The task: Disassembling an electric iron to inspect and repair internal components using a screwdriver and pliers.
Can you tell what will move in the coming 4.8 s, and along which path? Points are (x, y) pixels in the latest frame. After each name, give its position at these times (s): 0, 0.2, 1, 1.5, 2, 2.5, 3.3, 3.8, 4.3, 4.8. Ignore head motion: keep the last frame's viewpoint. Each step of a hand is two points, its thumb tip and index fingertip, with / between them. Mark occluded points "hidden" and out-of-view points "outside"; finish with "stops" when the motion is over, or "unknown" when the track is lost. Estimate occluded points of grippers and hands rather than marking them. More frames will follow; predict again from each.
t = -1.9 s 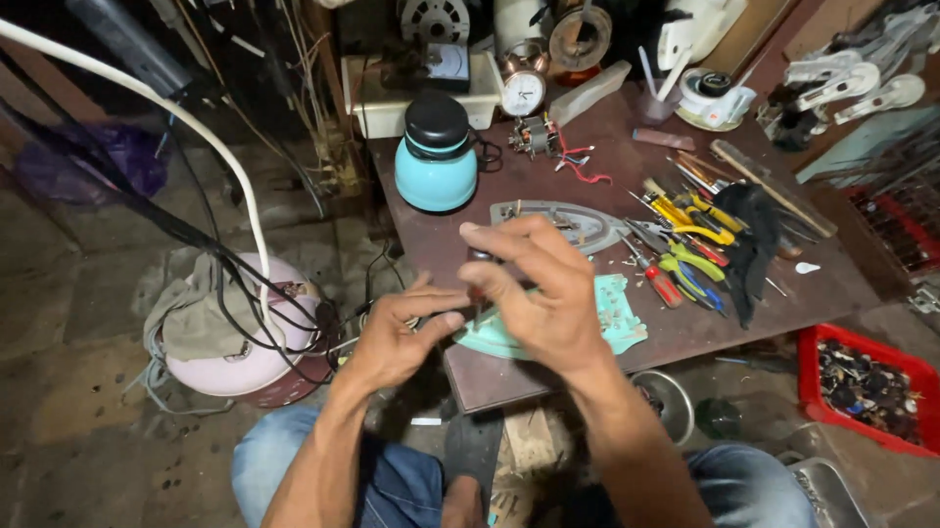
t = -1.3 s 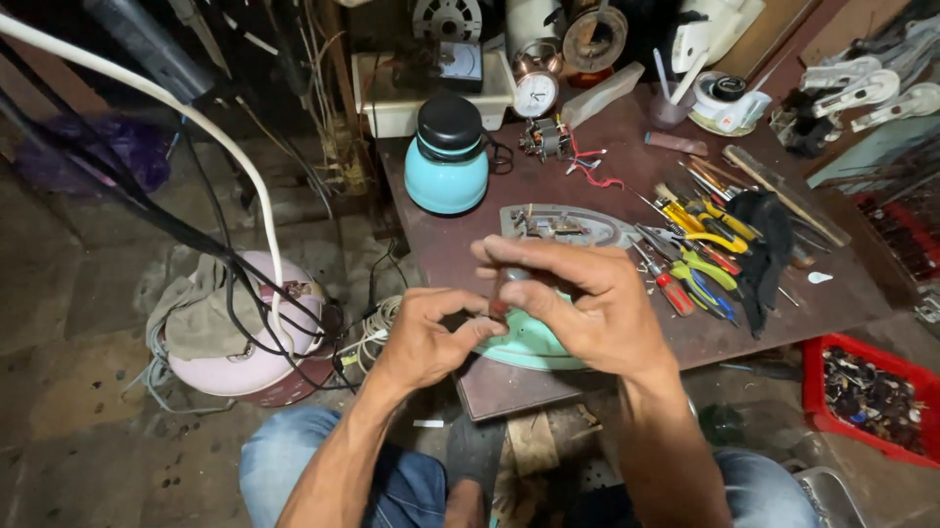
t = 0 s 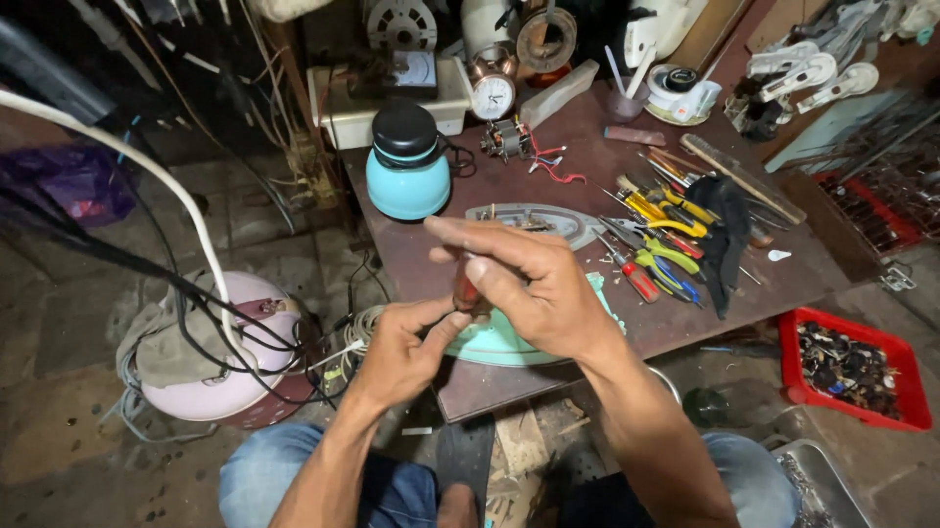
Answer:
large red-handled screwdriver: (468, 293) (466, 278) (457, 281) (432, 291) (381, 275) (378, 262) (465, 283) stops
mint-green plastic iron cover: (511, 337) (511, 337) (511, 337) (511, 337) (511, 337) (511, 337) (511, 337) (511, 337) (538, 322) (549, 314)
left hand: (475, 316)/(486, 305) (472, 322)/(469, 316) (464, 321)/(461, 313) (465, 319)/(443, 314) (425, 297)/(406, 297) (412, 283)/(394, 280) (438, 310)/(444, 301) (449, 295)/(444, 298) (469, 356)/(467, 313) (479, 342)/(478, 313)
right hand: (467, 264)/(438, 235) (447, 287)/(452, 234) (435, 295)/(428, 229) (480, 321)/(462, 297) (457, 339)/(461, 341) (463, 328)/(460, 335) (452, 333)/(446, 339) (550, 260)/(547, 254) (596, 370)/(571, 276) (599, 356)/(581, 275)

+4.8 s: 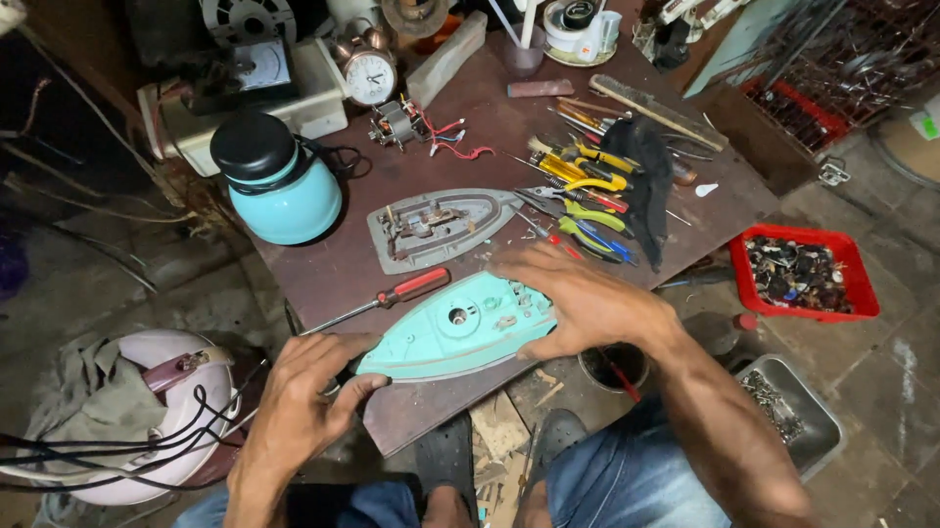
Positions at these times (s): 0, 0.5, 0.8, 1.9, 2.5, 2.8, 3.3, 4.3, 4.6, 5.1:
mint-green plastic iron cover: (460, 324) (458, 328) (457, 326) (508, 250) (513, 222) (519, 208) (518, 222) (501, 239) (504, 231) (514, 247)
left hand: (382, 378)/(380, 342) (420, 396)/(389, 318) (476, 395)/(411, 278) (481, 359)/(434, 286) (482, 342)/(430, 291) (495, 334)/(435, 294) (488, 358)/(426, 285) (479, 369)/(414, 313) (488, 359)/(423, 275) (486, 363)/(441, 294)
right hand: (525, 354)/(489, 270) (523, 348)/(487, 261) (521, 349)/(487, 263) (535, 332)/(515, 240) (540, 318)/(515, 231) (545, 302)/(518, 238) (542, 305)/(520, 250) (539, 306)/(523, 270) (535, 306)/(520, 267) (539, 322)/(526, 274)

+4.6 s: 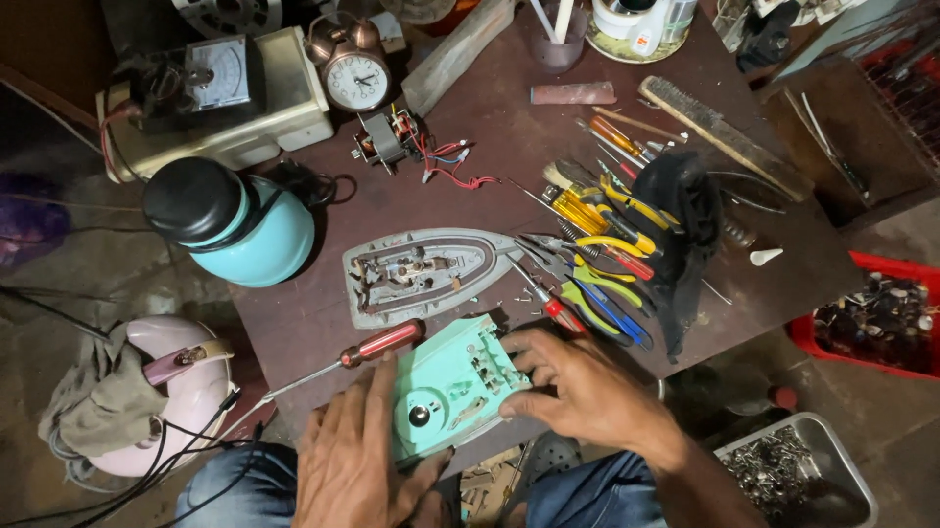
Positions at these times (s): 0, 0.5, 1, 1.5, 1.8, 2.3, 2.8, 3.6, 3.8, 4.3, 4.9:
mint-green plastic iron cover: (439, 396) (445, 401) (431, 415) (344, 397) (336, 370) (433, 334) (458, 323) (445, 355) (446, 358) (434, 353) (429, 339)
pale dusty iron soleplate: hidden hidden hidden (438, 417) (419, 429) stops
left hand: (447, 454)/(385, 353) (440, 468)/(396, 389) (437, 502)/(371, 409) (360, 487)/(286, 404) (355, 446)/(263, 384) (418, 420)/(365, 328) (432, 412)/(396, 308) (452, 322)/(462, 392) (463, 326)/(472, 398) (415, 303)/(443, 387) (414, 284)/(441, 368)
right hand: (503, 413)/(499, 350) (506, 432)/(506, 358) (515, 455)/(499, 345) (498, 434)/(490, 394) (503, 414)/(500, 374) (543, 348)/(542, 314) (591, 311)/(553, 306) (550, 320)/(560, 302) (544, 313)/(564, 305) (574, 381)/(601, 343) (495, 411)/(523, 343)

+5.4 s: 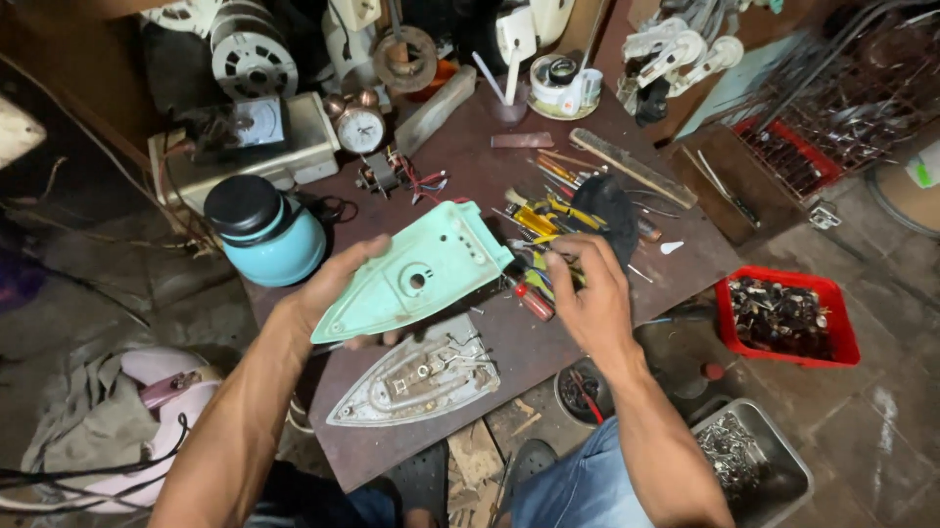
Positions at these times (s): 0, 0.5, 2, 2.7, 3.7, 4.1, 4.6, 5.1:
mint-green plastic iron cover: (416, 279) (408, 297) (397, 307) (420, 292) (420, 306) (420, 308) (424, 303) (425, 300)
small metal tool with coiled handle: hidden hidden hidden (556, 199) (525, 255) (519, 258) (516, 259) (531, 252)
left hand: (393, 240)/(425, 280) (382, 248)/(421, 317) (374, 262)/(413, 333) (406, 252)/(444, 310) (399, 258)/(443, 325) stops
right hand: (552, 257)/(554, 248) (553, 256)/(549, 249) (532, 232)/(539, 231) (581, 186)/(574, 168) (514, 266)/(522, 243) (506, 273)/(513, 249) (500, 271)/(509, 249) (512, 259)/(519, 240)

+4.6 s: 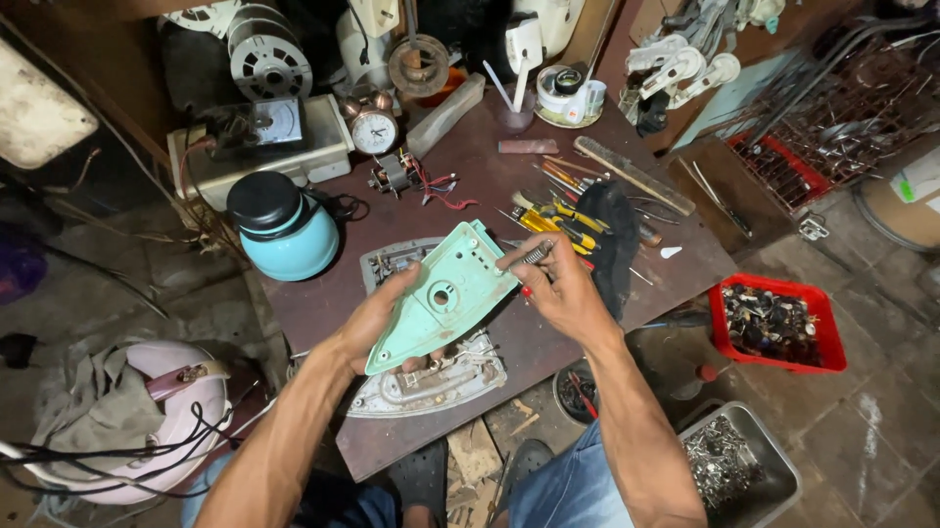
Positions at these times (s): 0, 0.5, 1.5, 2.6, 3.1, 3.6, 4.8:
mint-green plastic iron cover: (442, 298) (443, 295) (588, 289) outside hidden hidden hidden
small metal tool with coiled handle: (532, 257) (547, 250) hidden hidden hidden hidden (547, 304)
left hand: (419, 255)/(463, 317) (417, 252)/(461, 316) (550, 340)/(554, 231) (320, 305)/(332, 305) (363, 339)/(361, 321) (391, 372)/(379, 339) (313, 403)/(311, 390)
right hand: (517, 268)/(526, 247) (530, 257)/(536, 239) (669, 300)/(656, 283) outside unknown

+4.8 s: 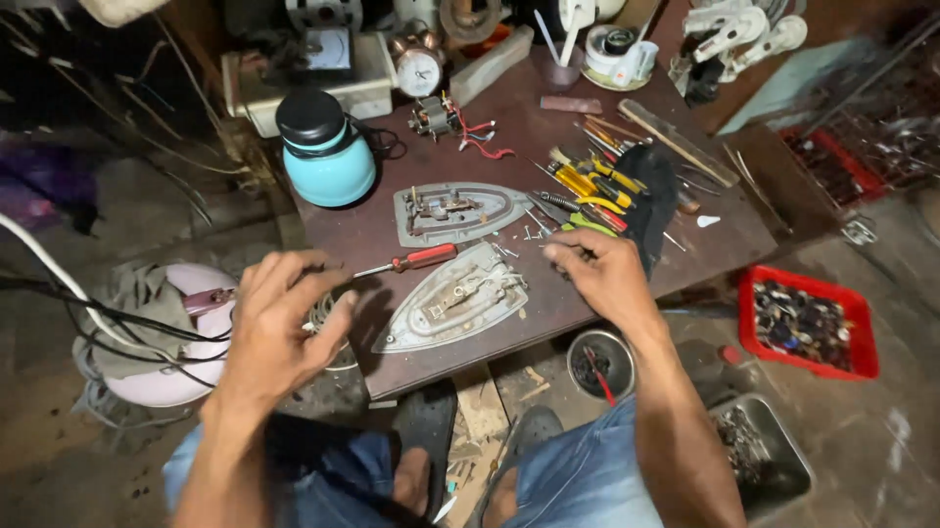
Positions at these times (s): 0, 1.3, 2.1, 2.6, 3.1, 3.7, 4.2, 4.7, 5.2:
large red-handled screwdriver: (395, 265) (395, 265) (395, 265) (395, 265) (395, 265) (403, 242) (476, 243) (541, 239) (543, 235)
pale dusty iron soleplate: (454, 302) (437, 279) (450, 269) (447, 264) (420, 254) (411, 266) (411, 266) (431, 269) (449, 263)
small metal tool with coiled handle: (579, 252) (556, 196) stops
left hand: (351, 295)/(349, 283) (429, 327)/(414, 291) (436, 327)/(432, 275) (434, 326)/(432, 273) (421, 319)/(424, 272) (394, 256)/(388, 256) (468, 258)/(461, 247) (433, 344)/(420, 268) (440, 334)/(429, 262)
right hand: (547, 249)/(547, 237) (504, 287)/(494, 285) (514, 295)/(507, 283) (523, 276)/(514, 271) (508, 284)/(502, 276) (520, 259)/(518, 236) (498, 236)/(502, 204) (538, 246)/(554, 215) (533, 250)/(544, 213)

